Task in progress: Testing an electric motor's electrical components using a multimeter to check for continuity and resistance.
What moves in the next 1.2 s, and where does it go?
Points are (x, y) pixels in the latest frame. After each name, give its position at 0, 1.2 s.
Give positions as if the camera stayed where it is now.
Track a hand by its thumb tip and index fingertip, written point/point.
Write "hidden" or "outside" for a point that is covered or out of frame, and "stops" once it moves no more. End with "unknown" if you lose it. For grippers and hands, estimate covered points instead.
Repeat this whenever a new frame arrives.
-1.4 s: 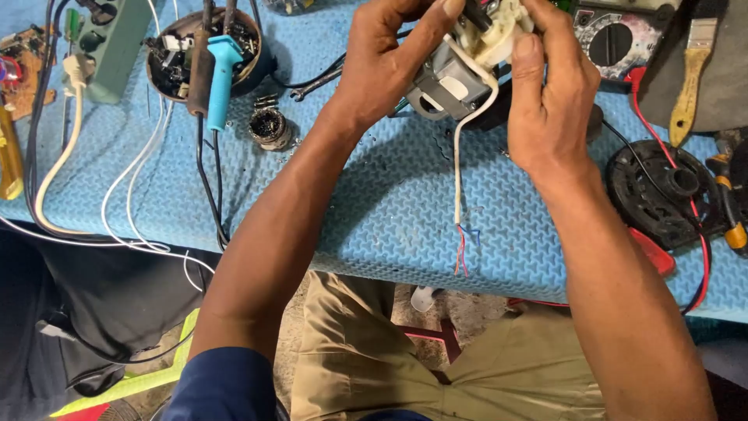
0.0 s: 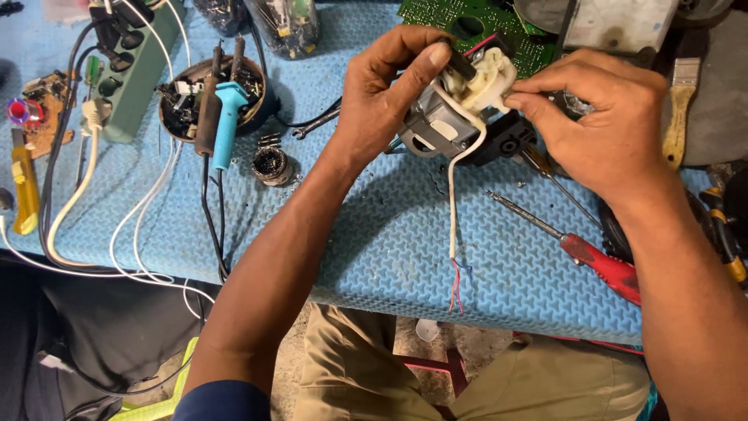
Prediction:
electric motor with white plastic gearbox: (458, 103) (438, 109)
left hand: (440, 56)/(450, 44) (412, 54)/(443, 38)
right hand: (504, 89)/(520, 87) (494, 223)/(502, 208)

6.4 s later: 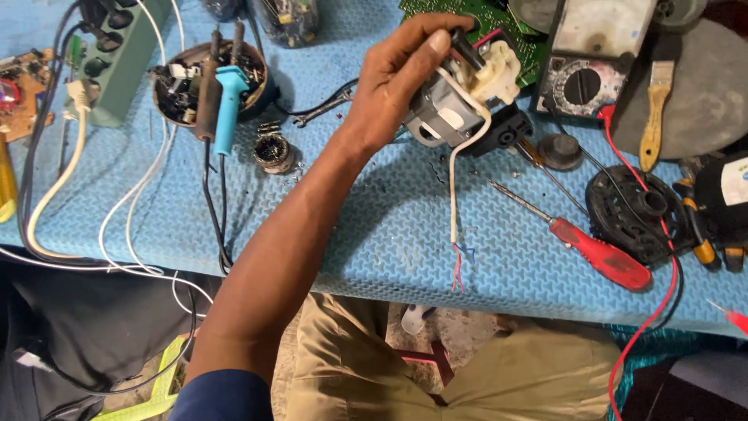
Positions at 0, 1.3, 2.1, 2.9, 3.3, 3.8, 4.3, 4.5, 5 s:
electric motor with white plastic gearbox: (463, 94) (475, 92) (494, 89) (500, 95) (498, 98) (498, 99) (492, 99) stops
red multimeter probe: hidden (573, 77) (608, 64) (607, 67) (605, 72) (605, 70) (604, 76) (604, 73) (599, 72)
left hand: (444, 42)/(468, 25) (472, 58)/(479, 37) (486, 61)/(493, 50) (495, 61)/(503, 59) (508, 89)/(508, 35) (505, 68)/(502, 53) (494, 59)/(496, 56) (492, 58)/(499, 50) (490, 59)/(501, 50)

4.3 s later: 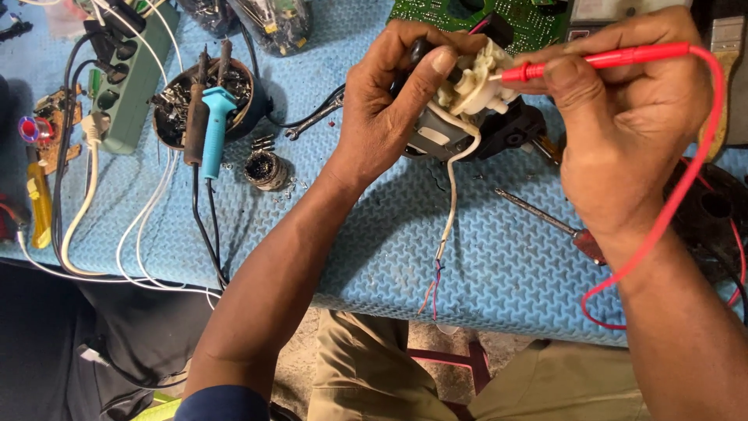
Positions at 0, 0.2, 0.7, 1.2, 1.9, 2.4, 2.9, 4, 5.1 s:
electric motor with white plastic gearbox: (453, 103) (452, 102) (450, 102) (454, 101) (446, 107) (464, 102) (474, 99) stops
red multimeter probe: (594, 61) (592, 57) (589, 55) (592, 55) (583, 56) (609, 41) (597, 43) (583, 58) (575, 63)
right hand: (552, 42)/(574, 49) (554, 36)/(579, 46) (548, 32)/(563, 46) (543, 36)/(563, 44) (549, 40)/(576, 41) (562, 33)/(576, 39) (562, 37)/(581, 38) (548, 53)/(573, 54) (545, 58)/(563, 56)

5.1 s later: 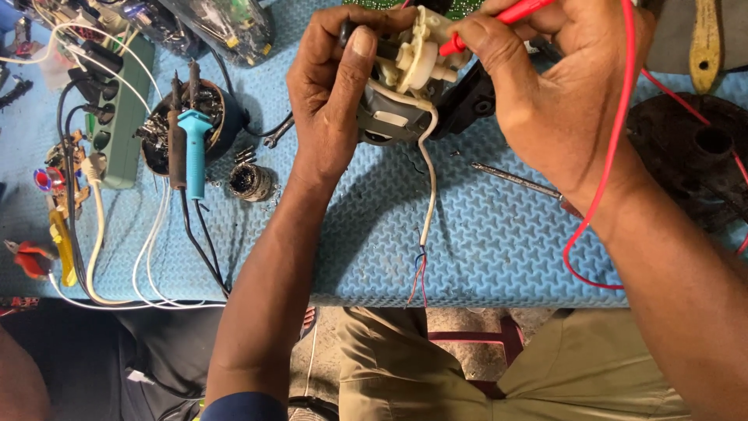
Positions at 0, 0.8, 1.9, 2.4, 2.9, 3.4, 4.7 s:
electric motor with white plastic gearbox: (402, 84) (402, 84) (372, 93) (373, 97) (377, 98) (369, 104) (366, 101)
red multimeter probe: (503, 19) (510, 17) (474, 67) (411, 100) (404, 80) (411, 64) (383, 63)
left hand: (363, 42)/(379, 23) (363, 43)/(379, 23) (360, 73)/(355, 14) (364, 80)/(352, 6) (371, 78)/(357, 4) (360, 85)/(349, 14) (358, 72)/(345, 7)
right hand: (471, 20)/(490, 14) (476, 17)/(495, 12) (426, 56)/(432, 70) (379, 91)/(399, 92) (379, 67)/(392, 76) (385, 56)/(403, 63) (362, 54)/(369, 60)

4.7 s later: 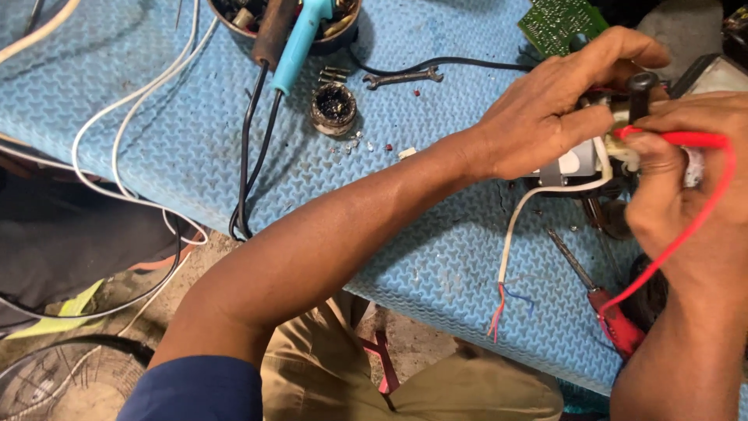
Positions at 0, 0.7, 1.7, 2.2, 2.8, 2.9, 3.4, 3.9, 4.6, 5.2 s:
red multimeter probe: (671, 138) (704, 137) (706, 150) (695, 152) (704, 154) (707, 156) (707, 149) (713, 153) (729, 150) (742, 113)
left hand: (614, 118)/(663, 61) (631, 118)/(665, 70) (630, 117)/(666, 72) (636, 112)/(665, 71) (641, 114)/(667, 72) (636, 116)/(667, 72) (640, 115)/(665, 72) (634, 114)/(667, 74) (628, 128)/(668, 89) (653, 70)/(688, 81)
right hand: (653, 114)/(654, 124) (686, 117)/(677, 129) (677, 121)/(679, 137) (671, 124)/(675, 138) (677, 127)/(680, 138) (677, 128)/(676, 140) (684, 127)/(679, 138) (698, 131)/(684, 147) (747, 137)/(695, 140) (741, 109)/(745, 105)

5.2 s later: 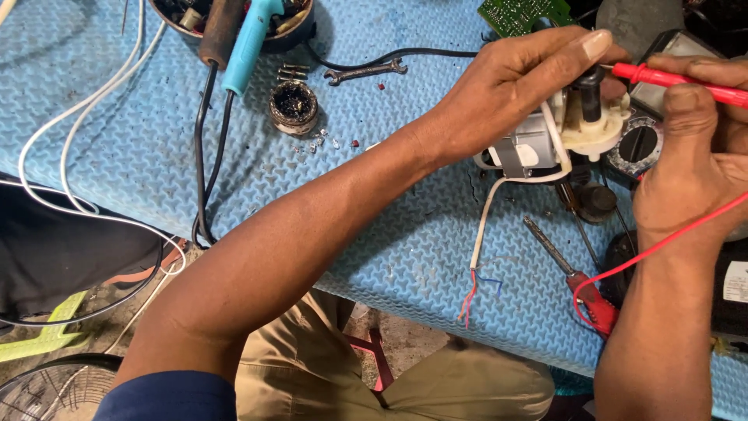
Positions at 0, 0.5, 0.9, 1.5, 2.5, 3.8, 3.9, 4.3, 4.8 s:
red multimeter probe: (690, 85) (685, 86) (709, 115) (702, 127) (688, 133) (699, 121) (700, 118) (698, 112) (699, 109)
left hand: (595, 47)/(635, 56) (604, 50)/(590, 86) (596, 46)/(592, 65) (615, 83)/(605, 99) (614, 81)/(599, 98) (614, 86)/(596, 102) stops
right hand: (688, 81)/(693, 77) (691, 82)/(690, 76) (736, 112)/(675, 111) (706, 113)/(677, 123) (692, 115)/(667, 126) (728, 111)/(680, 118) (731, 111)/(679, 117) (727, 97)/(672, 113) (714, 93)/(675, 102)

